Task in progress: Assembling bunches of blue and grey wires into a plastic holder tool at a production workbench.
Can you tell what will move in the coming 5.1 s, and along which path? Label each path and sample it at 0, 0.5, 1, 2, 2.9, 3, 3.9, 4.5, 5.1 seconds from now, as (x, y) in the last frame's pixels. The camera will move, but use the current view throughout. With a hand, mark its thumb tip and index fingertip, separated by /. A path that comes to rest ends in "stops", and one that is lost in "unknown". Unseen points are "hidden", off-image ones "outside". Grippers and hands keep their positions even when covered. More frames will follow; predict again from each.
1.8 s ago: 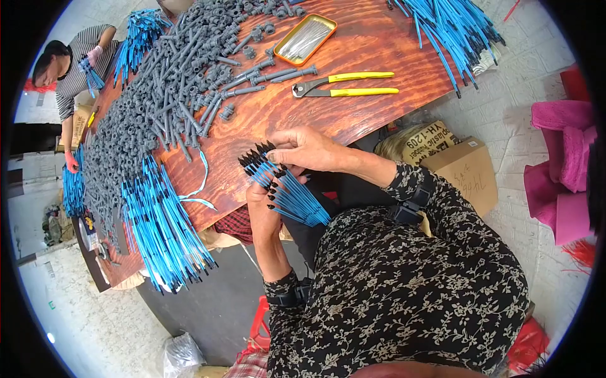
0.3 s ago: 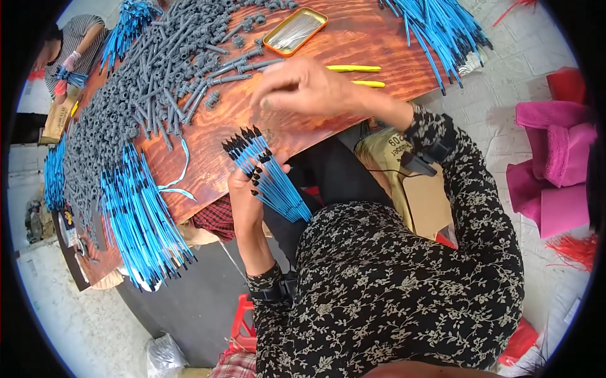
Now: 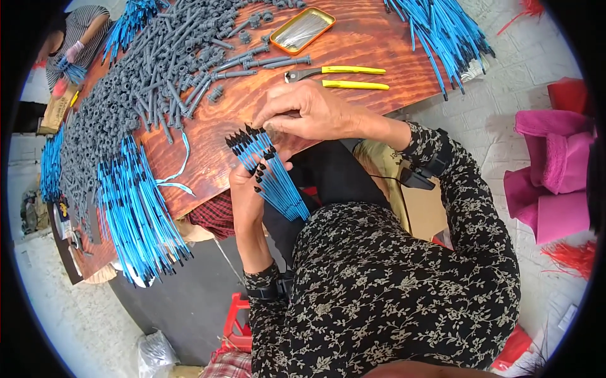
thin metal wire: (262, 131) (259, 135) (253, 136) (251, 141) (248, 142) (248, 142) hidden hidden hidden
right hand: (275, 126)/(262, 123) (268, 130)/(260, 125) (263, 135)/(254, 130) (260, 137)/(253, 131) (257, 138)/(248, 130) stops

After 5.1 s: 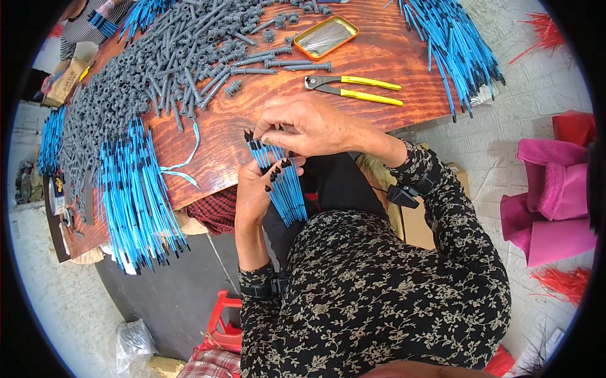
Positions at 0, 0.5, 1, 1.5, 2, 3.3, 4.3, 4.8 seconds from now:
bundle of blue ribs with black tips: (279, 180) (280, 180) (281, 180) (279, 178) (280, 175) (269, 188) (263, 184) (263, 183)
thin metal wire: hidden hidden hidden (266, 141) (264, 153) (252, 159) (244, 159) (245, 158)
left hand: (284, 160)/(291, 153) (285, 160)/(292, 156) (285, 160)/(291, 157) (284, 161)/(290, 154) (286, 170)/(289, 160) (265, 179)/(269, 169) (261, 179)/(267, 170) (261, 182)/(263, 168)
right hand: (270, 140)/(264, 133) (271, 138)/(265, 133) (267, 140)/(259, 134) (270, 129)/(264, 121) (297, 121)/(293, 124) (269, 171)/(255, 181) (290, 220)/(282, 208) (306, 161)/(292, 158)

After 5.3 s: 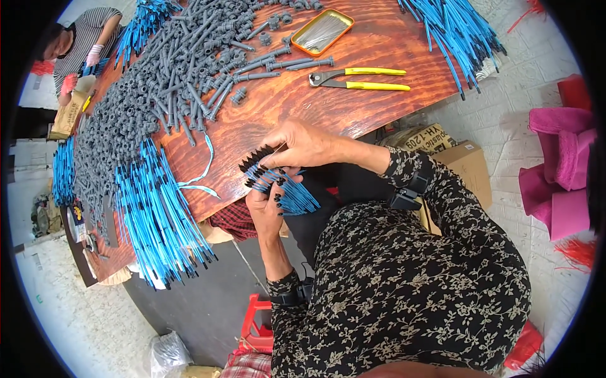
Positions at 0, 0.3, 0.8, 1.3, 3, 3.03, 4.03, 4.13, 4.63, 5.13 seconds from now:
right hand: (267, 166)/(266, 163) (262, 160)/(269, 161) (259, 163)/(261, 165) (262, 162)/(263, 161) (316, 31)/(317, 27) (317, 29)/(317, 26) (293, 135)/(281, 136) (291, 136)/(278, 136) (286, 137)/(278, 137) (284, 139)/(279, 136)

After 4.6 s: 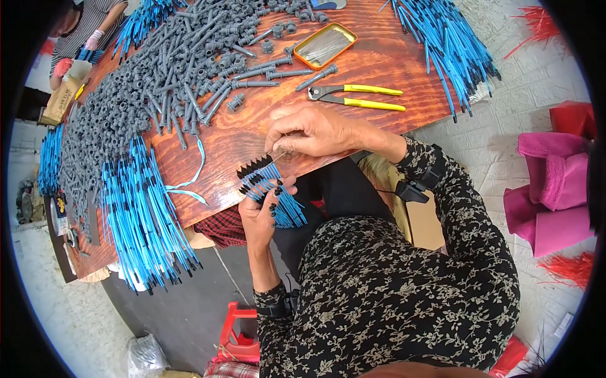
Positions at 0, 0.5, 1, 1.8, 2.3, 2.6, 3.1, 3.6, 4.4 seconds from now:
thin metal wire: (278, 157) (276, 159) (277, 157) (273, 161) (267, 164) (267, 163) (266, 163) (264, 163) (262, 165)
right hand: (282, 149)/(273, 148) (280, 151)/(275, 148) (282, 150)/(273, 148) (287, 153)/(276, 148) (276, 157)/(267, 152) (276, 155)/(266, 152) (275, 157)/(266, 154) (275, 157)/(262, 154) (271, 156)/(259, 153)

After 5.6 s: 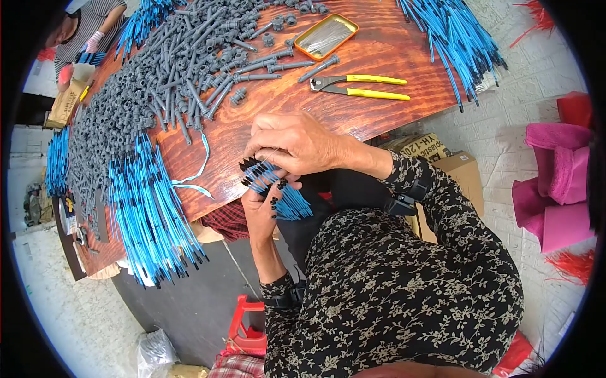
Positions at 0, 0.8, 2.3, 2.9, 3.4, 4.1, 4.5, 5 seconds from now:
bundle of blue ribs with black tips: (277, 191) (278, 190) (277, 191) (278, 191) (278, 191) (277, 188) (276, 187) (265, 214)
thin metal wire: (259, 162) (259, 162) hidden (266, 161) (258, 166) (267, 158) (259, 162) (235, 197)
right hand: (263, 155)/(254, 152) (266, 159)/(254, 154) (261, 162)/(248, 154) (261, 163)/(248, 155) (256, 166)/(242, 155) (282, 143)/(280, 138) (285, 163)/(273, 143) (293, 218)/(253, 203)

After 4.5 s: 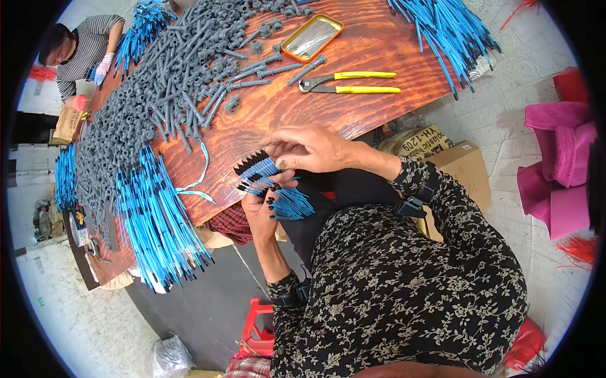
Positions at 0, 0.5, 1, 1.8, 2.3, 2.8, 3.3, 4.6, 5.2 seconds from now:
bundle of blue ribs with black tips: (274, 188) (264, 214) (267, 235) (268, 255) (269, 250) (282, 259) (278, 267) (294, 251) (308, 277)
thin metal wire: (256, 164) (236, 200) hidden hidden hidden hidden hidden (245, 272) (272, 306)
left hand: (276, 187)/(279, 174) (268, 211)/(262, 202) (276, 233)/(269, 222) (271, 248)/(266, 236) (267, 243)/(267, 235) (273, 262)/(274, 256) (281, 270)/(284, 262) (294, 249)/(297, 242) (316, 271)/(318, 263)
right hand: (279, 164)/(266, 146) (288, 216)/(253, 205) (298, 249)/(268, 233) (289, 250)/(275, 252) (290, 249)/(274, 244) (291, 251)/(277, 240) (288, 262)/(271, 248) (296, 252)/(289, 246) (305, 258)/(290, 253)

